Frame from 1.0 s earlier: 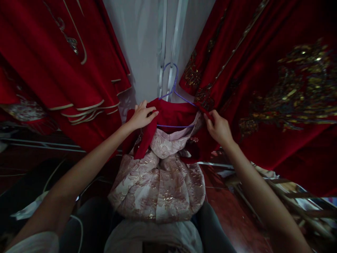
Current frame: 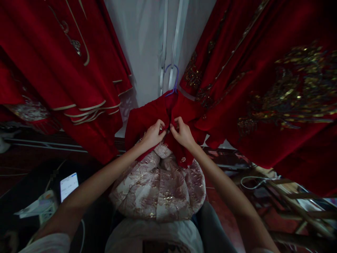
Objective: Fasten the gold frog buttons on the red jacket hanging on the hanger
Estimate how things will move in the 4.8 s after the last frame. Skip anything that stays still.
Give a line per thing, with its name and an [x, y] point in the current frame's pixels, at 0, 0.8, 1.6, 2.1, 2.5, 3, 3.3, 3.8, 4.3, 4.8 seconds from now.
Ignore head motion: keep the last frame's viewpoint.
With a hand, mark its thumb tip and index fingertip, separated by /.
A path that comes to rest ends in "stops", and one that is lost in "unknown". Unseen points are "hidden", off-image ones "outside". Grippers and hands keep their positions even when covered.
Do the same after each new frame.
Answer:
left hand: [166, 130]/[166, 126] [164, 128]/[163, 125] [167, 129]/[166, 130] [166, 131]/[167, 131] [167, 131]/[169, 130] [162, 131]/[166, 139] [165, 140]/[165, 139] [156, 140]/[153, 136] [148, 138]/[145, 134] [148, 136]/[146, 134]
right hand: [171, 125]/[173, 124] [171, 127]/[173, 124] [170, 128]/[168, 122] [169, 130]/[169, 123] [169, 131]/[169, 122] [177, 139]/[175, 132] [174, 142]/[174, 139] [164, 149]/[167, 145] [156, 137]/[156, 135] [151, 134]/[150, 133]

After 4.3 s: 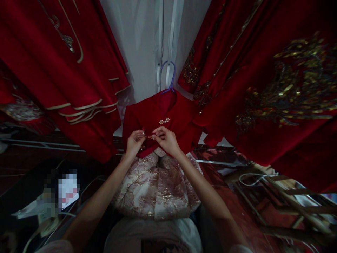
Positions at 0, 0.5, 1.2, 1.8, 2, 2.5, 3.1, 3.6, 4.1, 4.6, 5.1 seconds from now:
left hand: [146, 136]/[143, 132] [146, 135]/[144, 133] [143, 151]/[141, 148] [145, 151]/[147, 150] [147, 152]/[147, 150] [147, 150]/[146, 147] [145, 150]/[144, 147] [148, 150]/[145, 150] [151, 146]/[150, 147] [146, 132]/[149, 131] [146, 134]/[147, 133]
right hand: [153, 136]/[154, 133] [149, 133]/[147, 132] [160, 143]/[158, 142] [162, 154]/[162, 150] [153, 154]/[155, 150] [149, 147]/[149, 146] [153, 150]/[151, 148] [152, 152]/[150, 148] [152, 157]/[153, 148] [162, 157]/[163, 154] [160, 157]/[161, 154]

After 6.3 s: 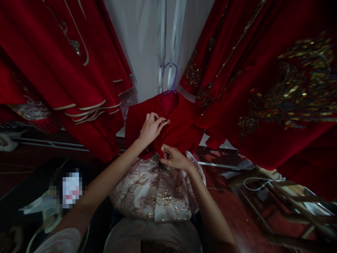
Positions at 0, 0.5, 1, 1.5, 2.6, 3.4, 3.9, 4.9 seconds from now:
red jacket with gold frog buttons: [165, 126] [163, 126] [159, 127] [159, 113] [156, 119] [134, 136] stops
pink and gold brocade dress: [158, 183] [158, 183] [158, 183] [158, 183] [152, 171] [154, 172] [157, 173] [161, 175]
left hand: [165, 124]/[166, 120] [166, 124]/[167, 124] [160, 121]/[160, 124] [145, 110]/[139, 97] [132, 113]/[131, 114] [140, 105]/[141, 110] [135, 123]/[134, 129] [164, 138]/[165, 138]
right hand: [162, 160]/[163, 156] [160, 162]/[161, 155] [156, 112]/[164, 105] [182, 109]/[193, 107] [197, 112]/[202, 119] [204, 112]/[203, 112] [206, 128]/[207, 129] [221, 131]/[221, 132]

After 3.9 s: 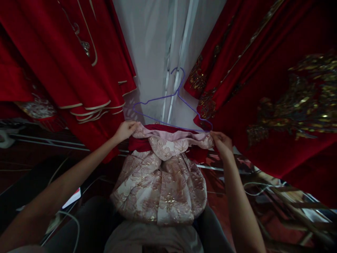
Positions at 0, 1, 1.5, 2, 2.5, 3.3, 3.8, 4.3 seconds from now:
red jacket with gold frog buttons: [164, 129] [164, 129] [164, 129] [164, 129] [164, 129] [164, 129] [141, 140] hidden
left hand: [140, 124]/[138, 130] [169, 140]/[169, 140] [172, 140]/[171, 141] [163, 125]/[165, 127] [124, 116]/[126, 120] [150, 104]/[151, 110] [136, 134]/[134, 134] unknown
right hand: [210, 132]/[210, 133] [224, 135]/[224, 136] [221, 122]/[218, 122] [202, 113]/[197, 115] [203, 112]/[199, 115] stops

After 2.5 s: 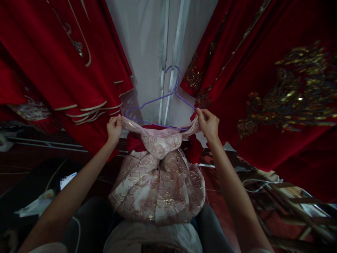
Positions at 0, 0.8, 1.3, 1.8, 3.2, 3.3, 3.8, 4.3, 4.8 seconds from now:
red jacket with gold frog buttons: [136, 142] [136, 142] [138, 140] hidden hidden [134, 143] [133, 141] [133, 129] [148, 121]
pink and gold brocade dress: [160, 174] [156, 172] [156, 173] [152, 177] [153, 175] [152, 176] [151, 176] [153, 174] [157, 177]
left hand: [120, 116]/[123, 121] [145, 104]/[147, 109] [134, 134]/[132, 134] unknown
right hand: [198, 110]/[195, 113] [199, 109]/[196, 113] [198, 110]/[196, 115] [197, 110]/[195, 115] [197, 111]/[194, 116] [196, 111]/[194, 116] [197, 110]/[195, 116] [198, 110]/[197, 117] [195, 112]/[199, 122]

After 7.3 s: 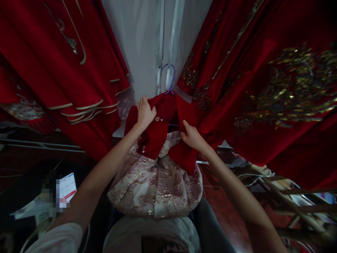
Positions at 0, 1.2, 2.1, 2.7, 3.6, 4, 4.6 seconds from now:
left hand: [153, 107]/[152, 100] [162, 128]/[158, 124] [167, 133]/[167, 131] [168, 133]/[168, 133] [168, 136]/[168, 133] [167, 138]/[165, 135] [162, 142]/[163, 135]
right hand: [182, 133]/[179, 127] [170, 131]/[173, 126] [172, 129]/[171, 126] [170, 131]/[169, 125] [168, 147]/[171, 129] [174, 142]/[178, 134] [173, 143]/[175, 136]

